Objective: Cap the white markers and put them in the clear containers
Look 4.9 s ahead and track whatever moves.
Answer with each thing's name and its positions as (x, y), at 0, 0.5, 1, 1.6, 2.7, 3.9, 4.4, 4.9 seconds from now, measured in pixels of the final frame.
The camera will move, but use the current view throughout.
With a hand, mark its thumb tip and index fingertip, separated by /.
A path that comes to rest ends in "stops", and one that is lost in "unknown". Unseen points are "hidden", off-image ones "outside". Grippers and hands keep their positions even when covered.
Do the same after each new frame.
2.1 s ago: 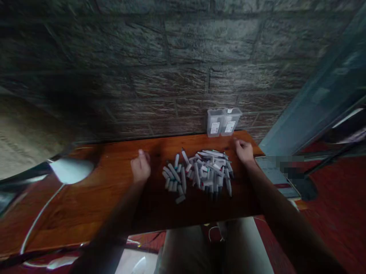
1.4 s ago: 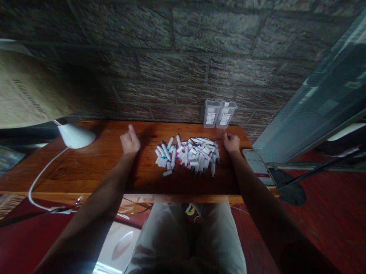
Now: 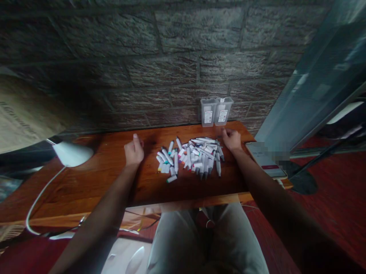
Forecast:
white marker: hidden hidden hidden hidden (177, 134) (130, 153) (132, 148) (132, 151)
left hand: (136, 138)/(143, 150) (141, 137)/(146, 151) (146, 138)/(146, 151) (152, 140)/(149, 151) (168, 145)/(168, 137) (131, 154)/(129, 154) (135, 150)/(133, 152) (168, 148)/(164, 156)
right hand: (222, 130)/(224, 139) (222, 129)/(224, 139) (209, 150)/(210, 151) (207, 157)/(208, 157) (182, 137)/(183, 136) (189, 131)/(187, 135) (189, 130)/(189, 134) (191, 130)/(190, 133)

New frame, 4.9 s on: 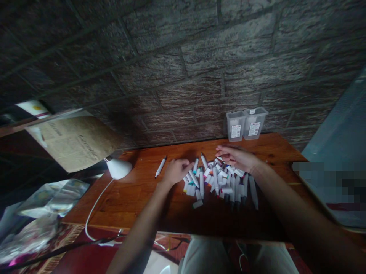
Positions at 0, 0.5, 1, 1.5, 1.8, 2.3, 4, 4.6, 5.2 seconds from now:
white marker: (194, 178) (194, 178) (193, 180) (194, 179) (194, 180) (195, 179) hidden (163, 164) (162, 167)
left hand: (193, 165)/(190, 173) (191, 176)/(193, 178) (192, 176)/(195, 176) (191, 177)/(192, 177) (191, 176)/(196, 175) (196, 170)/(187, 176) unknown
right hand: (218, 147)/(217, 150) (218, 145)/(217, 148) (219, 143)/(218, 147) (217, 145)/(216, 150) (218, 145)/(217, 149) (218, 143)/(217, 148) (216, 147)/(215, 152) (198, 181)/(196, 182) (199, 182)/(202, 179)

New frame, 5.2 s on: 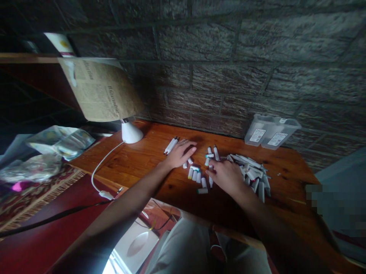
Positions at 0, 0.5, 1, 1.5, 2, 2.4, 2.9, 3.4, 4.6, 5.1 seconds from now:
white marker: (211, 178) (216, 166) (241, 153) (240, 147) (239, 145) (235, 142) (190, 139) (184, 147) (178, 145) (178, 145)
bunch of white marker caps: (196, 175) (196, 175) (200, 177) (216, 171) (207, 174) stops
left hand: (195, 149)/(198, 145) (196, 154)/(200, 145) (207, 193)/(207, 160) (221, 183)/(222, 155) (228, 152)/(227, 152) (228, 159)/(228, 151) (186, 143)/(186, 142) (185, 147)/(178, 146) (210, 148)/(212, 147) (218, 151)/(217, 153)
right hand: (208, 170)/(211, 168) (213, 163)/(213, 160) (240, 147)/(238, 145) (239, 151)/(235, 146) (236, 148)/(232, 146) (230, 151)/(227, 149) (243, 143)/(240, 143) (242, 144)/(240, 144) (246, 141)/(244, 143) (251, 139)/(247, 142)

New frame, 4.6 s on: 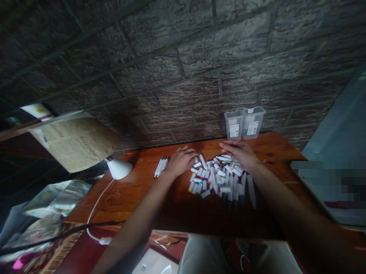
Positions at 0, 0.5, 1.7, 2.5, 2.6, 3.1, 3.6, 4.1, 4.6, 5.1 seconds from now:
white marker: (203, 161) hidden (202, 163) (199, 160) (194, 162) (167, 163) (164, 163) (161, 166) stops
left hand: (194, 160)/(197, 158) (204, 159)/(203, 162) (199, 162)/(202, 158) (203, 161)/(204, 160) (195, 159)/(197, 159) (170, 164)/(169, 167) (168, 166)/(166, 166) (168, 164)/(165, 164) (169, 165)/(163, 160) (168, 163)/(162, 161)
right hand: (219, 145)/(220, 145) (224, 141)/(224, 143) (206, 158)/(204, 162) (202, 168)/(204, 166) (203, 164)/(204, 164) (206, 159)/(207, 161) (213, 154)/(215, 156) (229, 161)/(232, 160) (250, 188)/(254, 188) (256, 197)/(261, 195)

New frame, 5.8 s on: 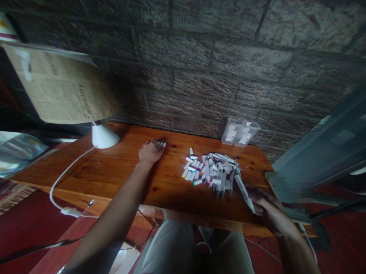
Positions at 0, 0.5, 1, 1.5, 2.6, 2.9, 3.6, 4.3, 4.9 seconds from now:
white marker: (245, 193) (205, 143) (200, 148) (180, 144) (173, 148) stops
white marker: hidden hidden hidden hidden hidden hidden (227, 160) (226, 159) (212, 150)
left hand: (164, 147)/(157, 143) (191, 148)/(193, 150) (194, 149)/(194, 148) (176, 147)/(175, 147) (164, 147)/(159, 142) (166, 148)/(159, 147) (163, 145)/(156, 143) (182, 148)/(180, 149) (196, 158)/(198, 155)
right hand: (249, 195)/(245, 192) (207, 148)/(206, 147) (196, 157)/(193, 154) (212, 146)/(209, 152) (214, 147)/(212, 153) (218, 145)/(215, 151) unknown

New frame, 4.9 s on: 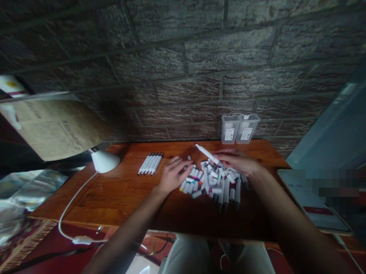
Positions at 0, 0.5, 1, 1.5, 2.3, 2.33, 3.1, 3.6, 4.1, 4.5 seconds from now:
white marker: (208, 155) (198, 166) (185, 153) (165, 157) (163, 159) (162, 158) hidden hidden (158, 163) (158, 163)
white marker: hidden hidden hidden hidden hidden hidden hidden (211, 152) (202, 168) (180, 150)
left hand: (191, 167)/(192, 164) (193, 173)/(195, 169) (184, 161)/(183, 156) (165, 160)/(164, 159) (161, 163)/(158, 164) (161, 164)/(158, 164) (162, 158)/(160, 159) (186, 164)/(183, 161) (194, 169)/(198, 164) (183, 159)/(182, 157)
right hand: (214, 157)/(211, 157) (203, 167)/(201, 165) (205, 159)/(203, 164) (207, 156)/(205, 161) (213, 153)/(210, 157) (213, 153)/(211, 157) unknown

